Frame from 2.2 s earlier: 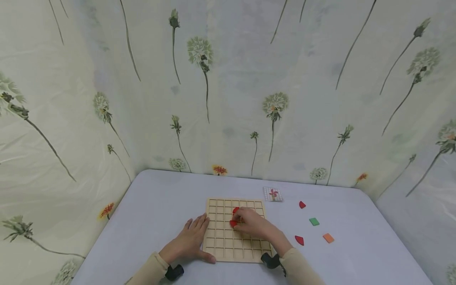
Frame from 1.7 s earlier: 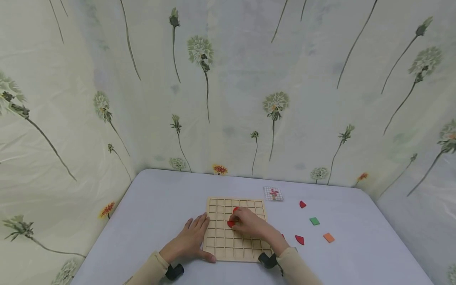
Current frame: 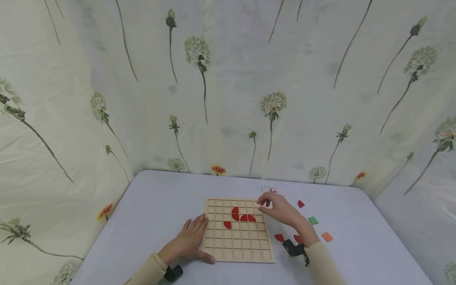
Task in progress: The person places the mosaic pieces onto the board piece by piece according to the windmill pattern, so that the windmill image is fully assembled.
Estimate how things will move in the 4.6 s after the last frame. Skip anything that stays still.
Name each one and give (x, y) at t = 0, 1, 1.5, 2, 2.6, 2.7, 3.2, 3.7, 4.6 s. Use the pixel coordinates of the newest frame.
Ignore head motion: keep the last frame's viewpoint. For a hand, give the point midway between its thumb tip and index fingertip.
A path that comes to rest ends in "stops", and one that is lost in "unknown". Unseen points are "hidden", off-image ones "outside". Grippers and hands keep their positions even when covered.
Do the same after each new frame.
right hand: (266, 205) (308, 204) (308, 204) (309, 206) (307, 198) (306, 199) (308, 205) stops

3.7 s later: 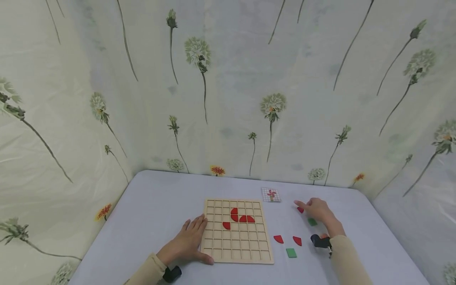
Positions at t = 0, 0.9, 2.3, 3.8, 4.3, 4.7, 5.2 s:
red quarter-circle piece: (301, 210) (300, 208) (248, 218) (234, 221) (232, 224) stops
right hand: (308, 205) (306, 206) (254, 217) (239, 222) (236, 223) (236, 223) (259, 222)

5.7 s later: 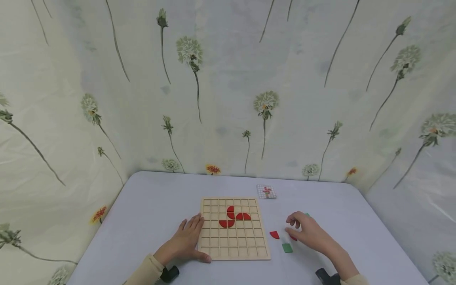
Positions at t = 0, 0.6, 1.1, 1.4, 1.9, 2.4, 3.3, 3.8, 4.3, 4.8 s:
red quarter-circle piece: hidden (293, 233) (292, 228) (292, 227) (292, 226) (292, 226) (289, 221) (257, 217) (242, 223) (241, 224)
right hand: (292, 222) (298, 231) (299, 224) (298, 221) (298, 223) (297, 224) (293, 220) (264, 216) (249, 221) (248, 221)

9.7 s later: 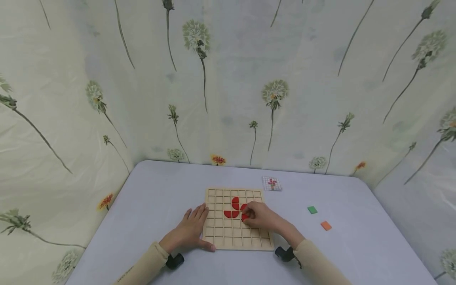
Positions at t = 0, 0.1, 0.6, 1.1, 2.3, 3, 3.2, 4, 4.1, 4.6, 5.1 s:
red quarter-circle piece: hidden hidden hidden hidden (280, 227) (278, 226) (278, 224) (281, 220) (281, 219) (281, 219) (276, 216)
right hand: (251, 215) (251, 215) (250, 216) (251, 212) (271, 203) (286, 219) (285, 220) (285, 214) (286, 214) (287, 217) (281, 214)

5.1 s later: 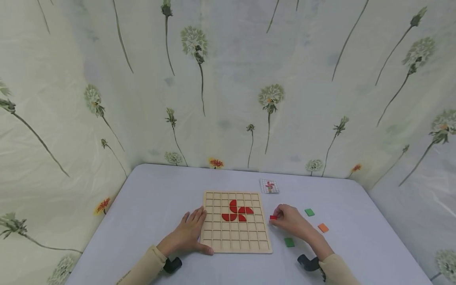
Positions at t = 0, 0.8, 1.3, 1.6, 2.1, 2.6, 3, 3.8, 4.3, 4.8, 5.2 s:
red quarter-circle piece: (274, 218) (243, 228) stops
right hand: (278, 216) (249, 227) (247, 226) (248, 224) (249, 223) (250, 223) (250, 223) (252, 223) (275, 218) (310, 206) (316, 209)

